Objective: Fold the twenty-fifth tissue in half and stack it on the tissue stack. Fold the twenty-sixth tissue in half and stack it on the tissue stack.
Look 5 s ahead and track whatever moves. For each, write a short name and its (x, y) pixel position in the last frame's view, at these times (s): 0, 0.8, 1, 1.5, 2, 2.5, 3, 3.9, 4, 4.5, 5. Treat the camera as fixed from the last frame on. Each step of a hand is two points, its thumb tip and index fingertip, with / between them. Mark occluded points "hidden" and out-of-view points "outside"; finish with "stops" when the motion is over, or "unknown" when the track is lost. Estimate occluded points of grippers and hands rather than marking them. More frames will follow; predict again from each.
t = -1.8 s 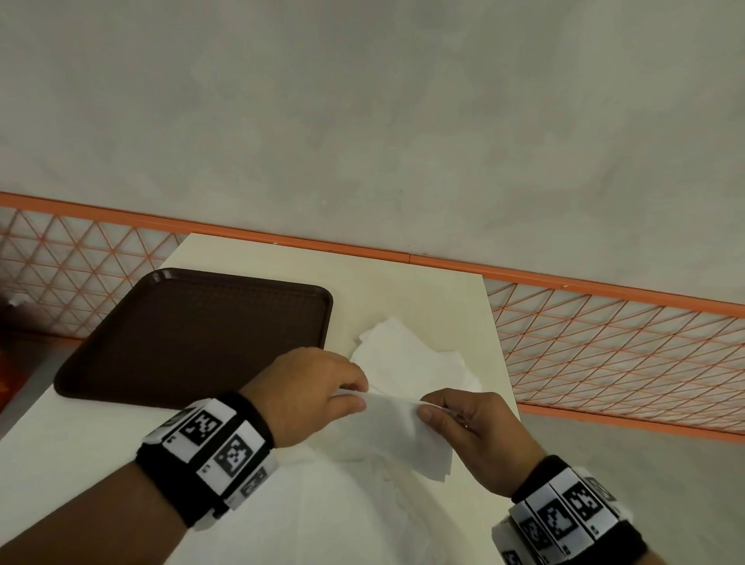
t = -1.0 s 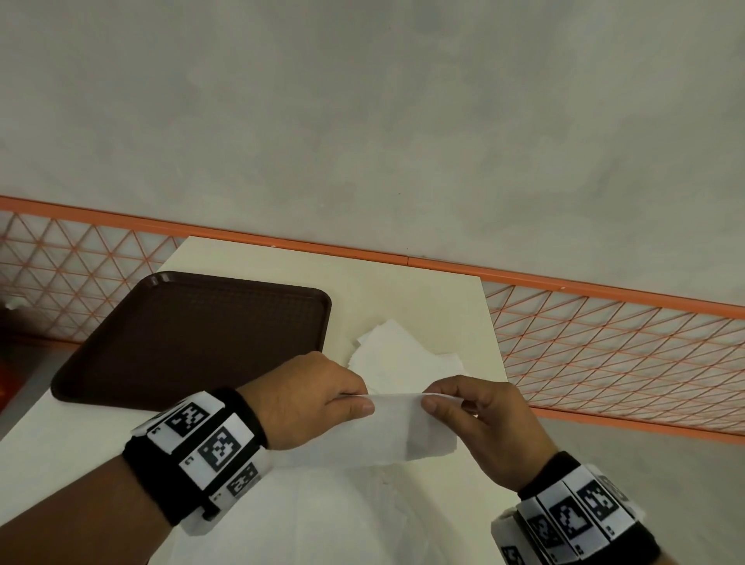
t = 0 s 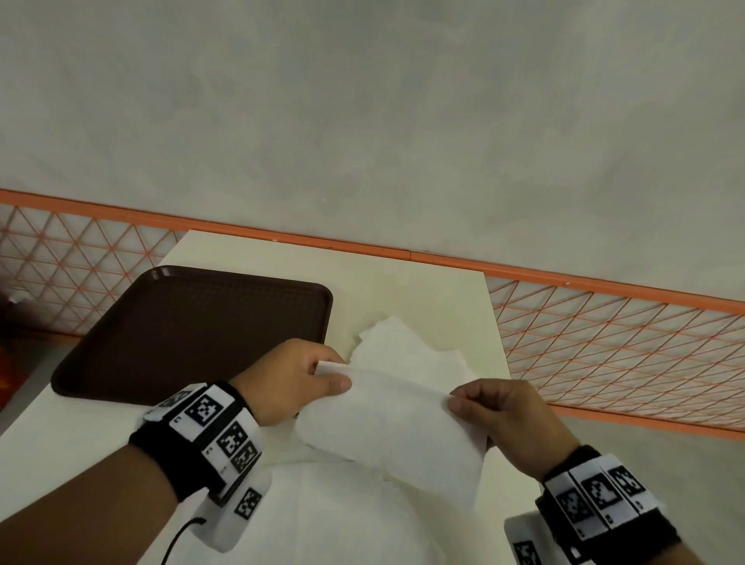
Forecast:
white paper tissue: (393, 429) (410, 366) stops
white paper tissue: (324, 518) (324, 518) (324, 518) (324, 518) (330, 542) (319, 544) (351, 474) (351, 467) (358, 460) (351, 468) (348, 468)
left hand: (349, 377)/(352, 380) (357, 477)/(354, 446) (354, 479)/(350, 446) (347, 471)/(343, 464) (344, 467)/(342, 461) (350, 450)/(350, 434) (313, 401)/(315, 418) (308, 411)/(311, 406) (307, 408)/(309, 404) (343, 405)/(348, 402) (339, 415)/(335, 412)
right hand: (448, 405)/(448, 415) (441, 374)/(444, 372) (437, 369)/(457, 352) (380, 482)/(383, 472) (356, 517)/(373, 500) (361, 503)/(369, 508) (429, 430)/(420, 420) (435, 436)/(434, 428) (434, 433)/(433, 431) (393, 429)/(386, 431) (393, 429)/(400, 442)

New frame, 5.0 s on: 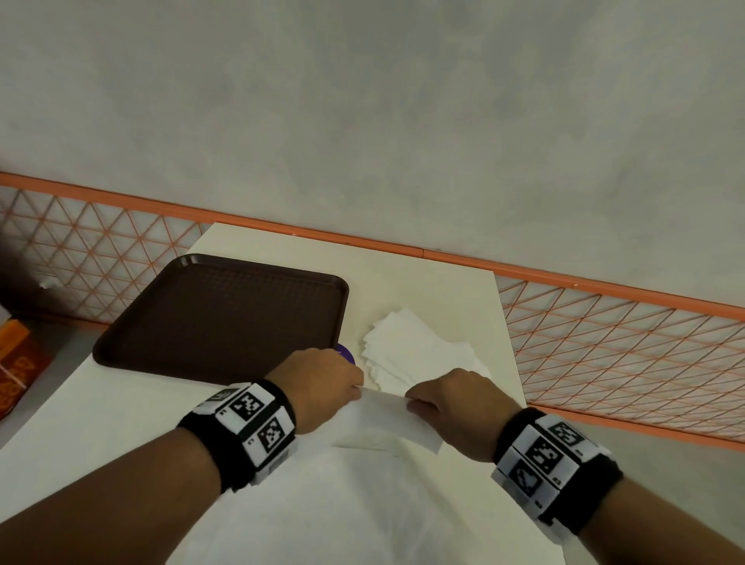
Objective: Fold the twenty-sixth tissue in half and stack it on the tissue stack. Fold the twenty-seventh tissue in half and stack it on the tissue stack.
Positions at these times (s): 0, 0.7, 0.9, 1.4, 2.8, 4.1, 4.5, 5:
white paper tissue: (372, 419) (387, 417) (427, 399) (422, 356) (418, 347) stops
white paper tissue: (332, 509) (332, 509) (332, 509) (332, 509) (339, 483) (371, 420) (379, 400) (384, 387)
left hand: (359, 385)/(355, 384) (365, 380)/(357, 388) (344, 368)/(343, 377) (344, 448)/(343, 426) (352, 393)/(346, 395) (320, 362)/(322, 371) (345, 381)/(347, 351) (344, 360)/(344, 357)
right hand: (409, 397)/(415, 412) (426, 397)/(429, 409) (457, 377)/(466, 395) (436, 345)/(445, 356) (382, 464)/(396, 477) (444, 383)/(448, 373) (430, 394)/(431, 371) (438, 389)/(445, 392)

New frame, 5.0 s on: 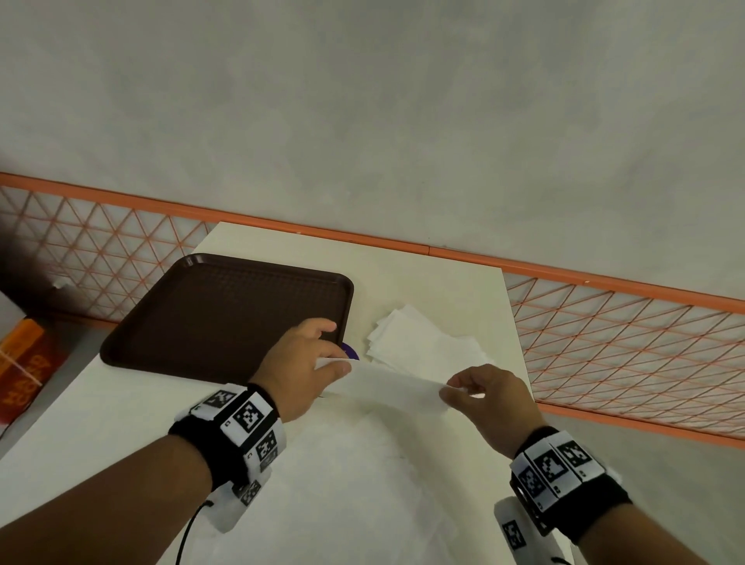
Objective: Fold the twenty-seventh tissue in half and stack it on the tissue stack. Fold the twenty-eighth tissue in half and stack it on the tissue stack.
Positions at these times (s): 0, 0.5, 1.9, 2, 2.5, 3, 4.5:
white paper tissue: (388, 388) (388, 396) (420, 326) (419, 327) (419, 338) stops
white paper tissue: (340, 495) (340, 495) (340, 495) (340, 495) (340, 495) (357, 466) (388, 408)
left hand: (347, 361)/(347, 358) (357, 358)/(354, 360) (333, 431)/(333, 398) (333, 436)/(331, 402) (336, 420)/(332, 415) (372, 403)/(373, 387) (316, 348)/(324, 349)
right hand: (443, 391)/(450, 393) (431, 379)/(426, 386) (455, 337)/(454, 340) (451, 343)/(454, 346) (450, 346)/(469, 328) (434, 396)/(418, 411) (458, 362)/(460, 347)

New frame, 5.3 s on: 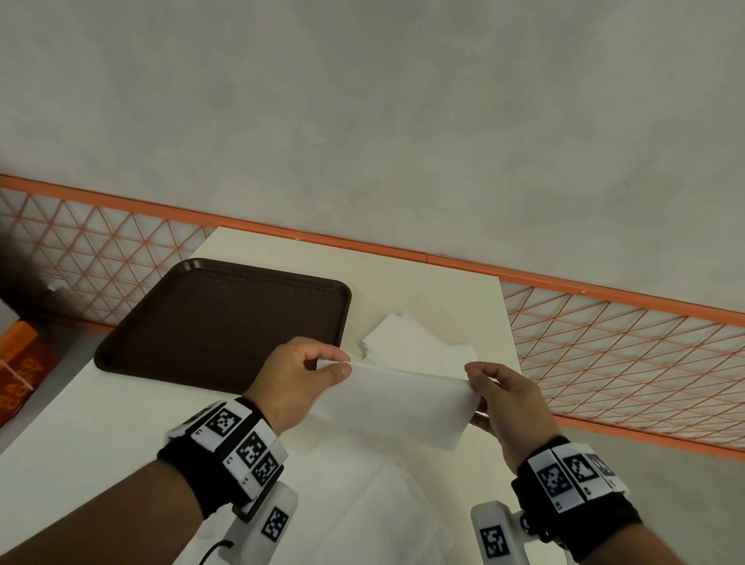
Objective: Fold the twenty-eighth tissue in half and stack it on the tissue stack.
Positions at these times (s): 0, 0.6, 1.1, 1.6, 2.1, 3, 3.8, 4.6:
white paper tissue: (393, 402) (368, 430) (382, 433) (382, 423) (371, 430) (403, 411) (426, 338) (430, 364)
left hand: (347, 365)/(349, 359) (383, 380)/(387, 381) (381, 404)/(379, 384) (383, 401)/(375, 402) (386, 401)/(373, 407) (371, 380)/(369, 384) (376, 424)/(371, 424) (390, 481)/(385, 479)
right hand: (469, 370)/(461, 370) (377, 397)/(372, 391) (397, 400)/(391, 400) (413, 417)/(419, 417) (402, 400)/(401, 398) (439, 377)/(433, 385) (469, 343)/(469, 351) (452, 337)/(469, 331)

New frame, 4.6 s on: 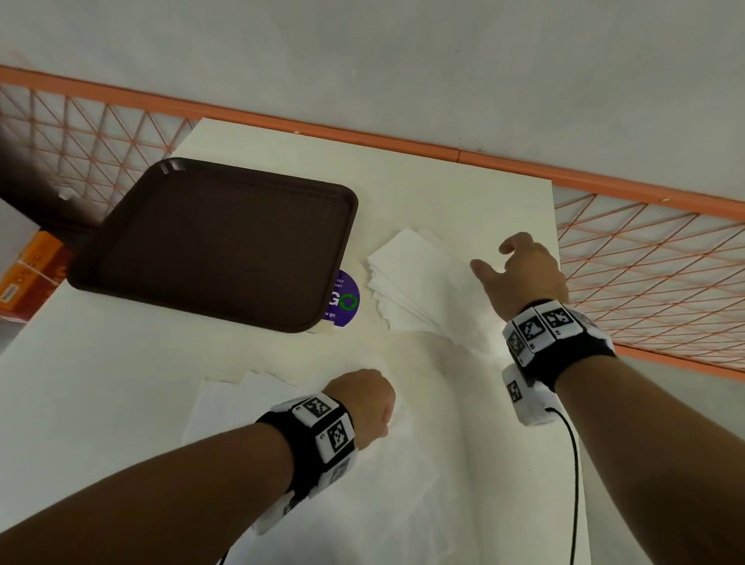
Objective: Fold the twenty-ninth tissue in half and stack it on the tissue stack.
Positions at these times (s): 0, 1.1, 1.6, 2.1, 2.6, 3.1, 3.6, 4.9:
white paper tissue: (349, 483) (349, 483) (349, 483) (325, 480) (338, 388) (345, 352) (358, 359) (388, 368)
left hand: (388, 421)/(384, 416) (397, 430)/(397, 405) (392, 414)/(389, 401) (390, 386)/(385, 383) (315, 281)/(316, 283) (245, 276)/(261, 240) (294, 324)/(297, 301) (359, 343)/(364, 315)
right hand: (478, 258)/(503, 250) (432, 426)/(430, 421) (426, 430)/(426, 420) (390, 441)/(397, 407) (423, 407)/(410, 397) (421, 356)/(463, 290) (423, 349)/(427, 328) (411, 331)/(410, 340)

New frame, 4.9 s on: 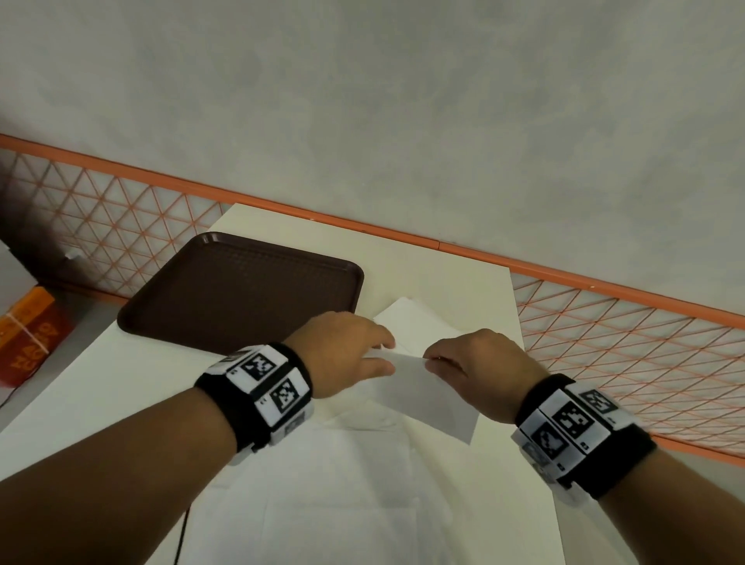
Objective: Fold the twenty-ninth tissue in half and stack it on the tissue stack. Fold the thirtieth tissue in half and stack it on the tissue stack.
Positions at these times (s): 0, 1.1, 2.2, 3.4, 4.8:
white paper tissue: (407, 390) (451, 317) (431, 344) hidden (429, 328)
white paper tissue: (320, 495) (320, 495) (320, 495) (388, 377) (393, 382)
left hand: (395, 363)/(393, 348) (382, 394)/(375, 393) (384, 438)/(381, 430) (332, 311)/(330, 344) (392, 345)/(393, 346)
right hand: (429, 356)/(426, 366) (496, 313)/(495, 317) (463, 338)/(479, 340) (443, 353)/(434, 362) (406, 362)/(405, 366)

